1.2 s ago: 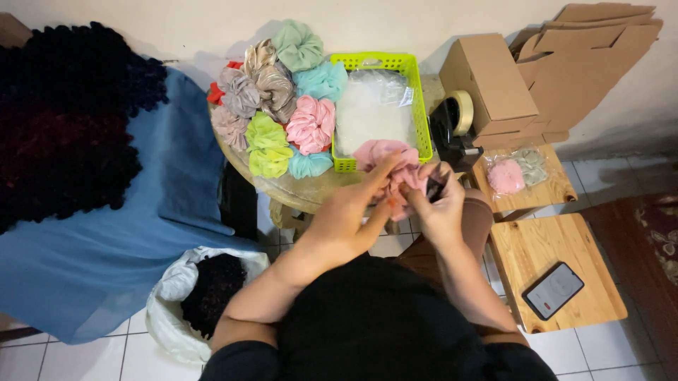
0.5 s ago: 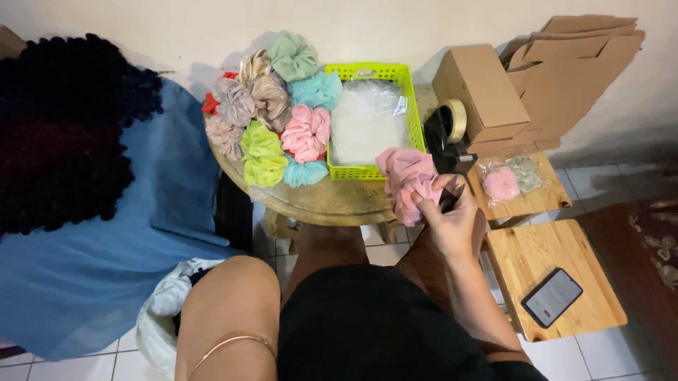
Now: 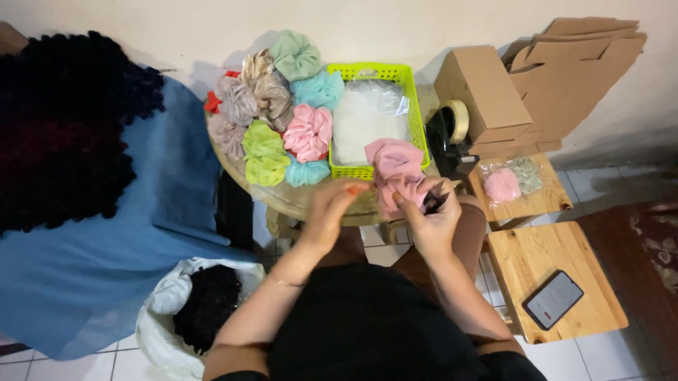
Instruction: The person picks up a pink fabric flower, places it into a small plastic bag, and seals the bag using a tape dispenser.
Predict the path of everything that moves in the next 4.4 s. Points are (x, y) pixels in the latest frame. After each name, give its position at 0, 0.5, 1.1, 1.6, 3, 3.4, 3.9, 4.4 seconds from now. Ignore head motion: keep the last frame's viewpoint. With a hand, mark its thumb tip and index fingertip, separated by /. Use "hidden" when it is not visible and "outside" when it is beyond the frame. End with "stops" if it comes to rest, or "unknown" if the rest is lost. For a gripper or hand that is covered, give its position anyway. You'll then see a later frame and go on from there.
dusty pink fabric scrunchie: (398, 174) (392, 179) (384, 181) (382, 182) (378, 179) (378, 182) (379, 181) (379, 191)
small black thread snips: (434, 198) (415, 213) (412, 221) (401, 211) (394, 211) (387, 211) (389, 201) (406, 212)
left hand: (354, 193)/(366, 191) (387, 193)/(371, 152) (381, 205)/(369, 148) (377, 199)/(368, 151) (373, 212)/(360, 152) (369, 203)/(352, 155) (374, 208)/(360, 154) (372, 205)/(355, 158)
right hand: (391, 193)/(417, 192) (384, 208)/(399, 200) (396, 227)/(394, 197) (393, 215)/(390, 193) (393, 216)/(381, 198) (390, 214)/(378, 198) (389, 203)/(380, 192) (403, 212)/(393, 195)

